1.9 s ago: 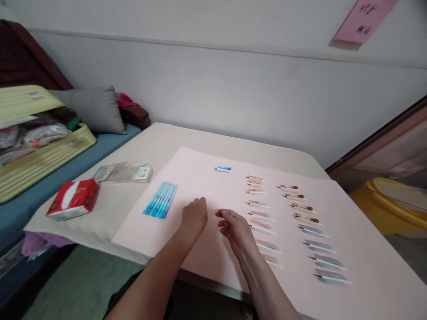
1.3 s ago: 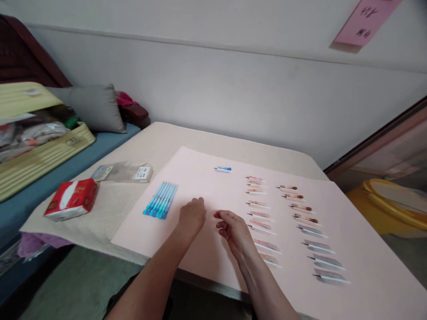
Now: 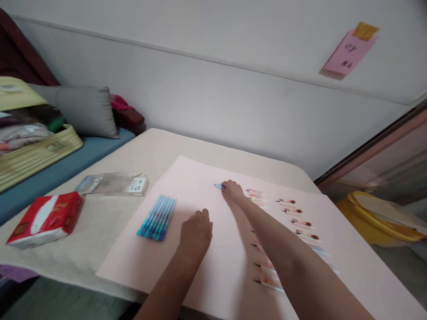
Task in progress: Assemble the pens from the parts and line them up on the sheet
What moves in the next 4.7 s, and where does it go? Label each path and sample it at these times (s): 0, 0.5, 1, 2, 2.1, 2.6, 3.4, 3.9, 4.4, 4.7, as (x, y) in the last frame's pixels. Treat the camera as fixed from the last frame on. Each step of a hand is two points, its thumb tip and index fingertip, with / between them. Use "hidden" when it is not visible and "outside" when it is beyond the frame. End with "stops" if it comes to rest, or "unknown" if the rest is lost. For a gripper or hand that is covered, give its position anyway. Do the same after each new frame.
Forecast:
light blue pen front barrel: (220, 188) (222, 235) (224, 237) (215, 233) (214, 231) (202, 219) (201, 217) (213, 224) (219, 229) (213, 225)
blue patterned pen rear barrel: (222, 185) (225, 233) (229, 233) (236, 240) (237, 240) (262, 252) stops
thin white pen refill: (218, 185) (221, 231) (225, 231) (230, 236) (230, 236) (229, 238) (221, 236) (225, 238) (228, 242) (222, 234)
left hand: (209, 222)/(206, 220) (211, 226)/(208, 223) (220, 220)/(218, 219) (216, 228)/(214, 226) (214, 226)/(212, 224) (202, 215)/(199, 215) (203, 214)/(200, 214) (215, 220)/(213, 221) (221, 227)/(220, 228) (213, 221)/(211, 221)
right hand: (225, 188)/(222, 187) (231, 241)/(229, 235) (235, 244)/(231, 241) (249, 241)/(244, 241) (248, 246)/(243, 246) (240, 252)/(235, 249) (235, 249)/(232, 255) (234, 247)/(229, 251) (230, 245)/(229, 246) (245, 239)/(244, 237)

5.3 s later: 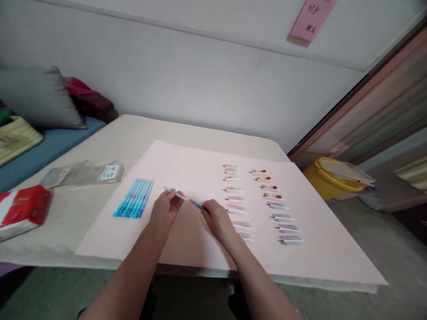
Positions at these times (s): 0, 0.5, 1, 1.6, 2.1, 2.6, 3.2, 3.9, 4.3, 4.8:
light blue pen front barrel: (173, 193) (177, 192) (183, 192) stops
left hand: (175, 190)/(173, 191) (181, 190)/(179, 191) (187, 190)/(185, 193) (188, 190)/(190, 189) (189, 191)/(187, 186) (188, 190)/(185, 184) (188, 189)/(185, 187) (190, 190)/(182, 182) (190, 191)/(182, 183) (187, 189)/(181, 183)
right hand: (205, 210)/(202, 210) (203, 211)/(200, 213) (203, 212)/(199, 215) (198, 211)/(197, 216) (196, 212)/(195, 219) (196, 213)/(196, 220) (195, 213)/(195, 220) (195, 211)/(193, 217) (195, 211)/(193, 217) (197, 207)/(193, 212)

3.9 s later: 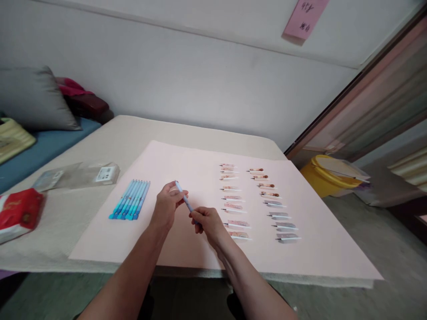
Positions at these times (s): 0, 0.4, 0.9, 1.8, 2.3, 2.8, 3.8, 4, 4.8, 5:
light blue pen front barrel: (180, 189) (180, 189) (179, 189) (180, 187) (182, 188) (184, 190) (149, 186) (149, 186) (149, 191) (149, 191)
blue patterned pen rear barrel: (189, 208) (189, 207) (190, 209) (184, 210) (184, 213) (181, 216) hidden hidden (142, 210) (142, 210)
left hand: (186, 190)/(178, 182) (186, 191)/(178, 183) (183, 189)/(177, 183) (181, 189)/(179, 184) (183, 191)/(180, 185) (181, 201)/(182, 194) (145, 197)/(148, 195) (147, 195)/(148, 194) (179, 211)/(183, 209) (187, 212)/(185, 210)
right hand: (192, 212)/(190, 217) (192, 212)/(190, 217) (193, 208)/(189, 213) (183, 226)/(180, 213) (183, 231)/(176, 216) (184, 227)/(178, 212) (188, 225)/(182, 216) (189, 224)/(183, 216) (235, 201)/(230, 200) (257, 199)/(251, 200)

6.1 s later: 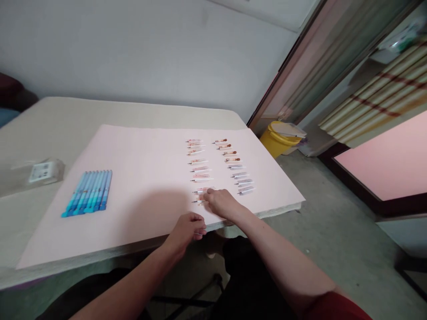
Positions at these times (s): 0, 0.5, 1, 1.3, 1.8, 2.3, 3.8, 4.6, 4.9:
pale pink pen front barrel: (203, 204) (198, 208) (191, 207) (184, 200) (173, 193) (169, 193) (172, 193) (177, 194) (176, 194)
thin white pen refill: (199, 201) (199, 201) (199, 201) (199, 201) (202, 201) (202, 199) (186, 202) stops
left hand: (208, 223)/(205, 221) (202, 216)/(201, 215) (191, 207)/(189, 206) (182, 200)/(183, 199) (169, 193)/(171, 191) (166, 192)/(168, 190) (172, 187)/(173, 187) (185, 192)/(183, 194) (182, 193)/(179, 194)
right hand: (208, 202)/(204, 199) (203, 206)/(202, 204) (208, 194)/(209, 198) (221, 197)/(219, 197) (215, 204)/(215, 205) (215, 199)/(215, 198) (198, 204)/(198, 205) (194, 201)/(195, 204) (196, 199)/(198, 202)

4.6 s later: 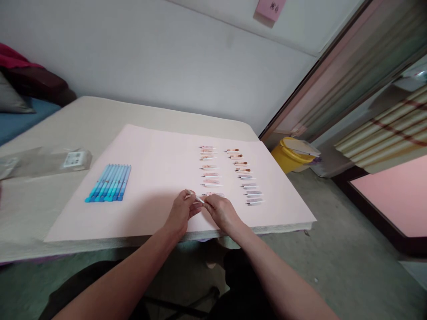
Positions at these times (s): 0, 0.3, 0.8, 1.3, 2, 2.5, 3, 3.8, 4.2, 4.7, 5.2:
pale pink pen front barrel: (190, 194) (189, 194) (182, 189) (175, 192) (177, 190) (184, 190) (185, 186) (181, 186) (181, 189) (183, 186) (180, 185)
pink patterned pen rear barrel: hidden hidden (208, 200) (200, 201) (201, 200) (199, 198) (202, 203) (190, 201) (189, 201) (190, 199) (189, 197)
thin white pen refill: (200, 201) (200, 201) (196, 195) (187, 196) (191, 196) hidden hidden hidden hidden hidden hidden
left hand: (198, 194)/(195, 195) (195, 194)/(191, 195) (184, 188)/(182, 189) (178, 190)/(176, 190) (179, 188)/(177, 188) (187, 189)/(185, 191) (187, 186)/(186, 187) (184, 185)/(183, 182) stops
right hand: (204, 204)/(205, 207) (207, 202)/(208, 205) (217, 201)/(217, 203) (206, 203)/(206, 202) (207, 202)/(205, 199) (205, 201)/(204, 200) (203, 198)/(198, 197) (192, 203)/(190, 205) (190, 203)/(188, 204) (190, 200)/(188, 202) (191, 200)/(189, 200)

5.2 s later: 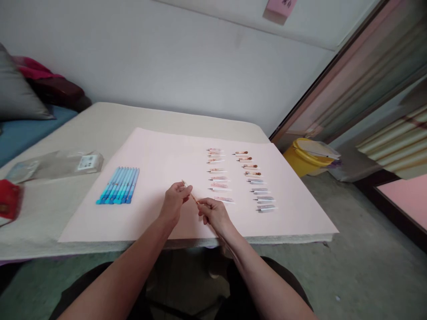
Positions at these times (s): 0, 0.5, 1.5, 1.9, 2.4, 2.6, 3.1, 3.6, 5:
pale pink pen front barrel: (187, 189) (187, 189) (186, 188) (186, 190) (185, 190) (184, 188) (184, 192) (184, 185) (176, 175)
pink patterned pen rear barrel: (196, 202) (196, 202) (195, 201) (195, 202) (195, 202) (195, 202) (194, 204) (197, 204) (176, 190)
left hand: (191, 187)/(187, 184) (190, 188)/(185, 182) (180, 180)/(181, 180) (181, 181)/(182, 181) (181, 181)/(182, 181) (179, 179)/(180, 181) (181, 182)/(180, 183) (190, 186)/(189, 189) (176, 189)/(177, 188)
right hand: (198, 205)/(196, 205) (198, 204)/(196, 203) (198, 203)/(196, 203) (198, 203)/(195, 203) (198, 203)/(196, 204) (198, 203)/(196, 203) (196, 206)/(195, 206) (202, 200)/(196, 197) (193, 214)/(190, 202)

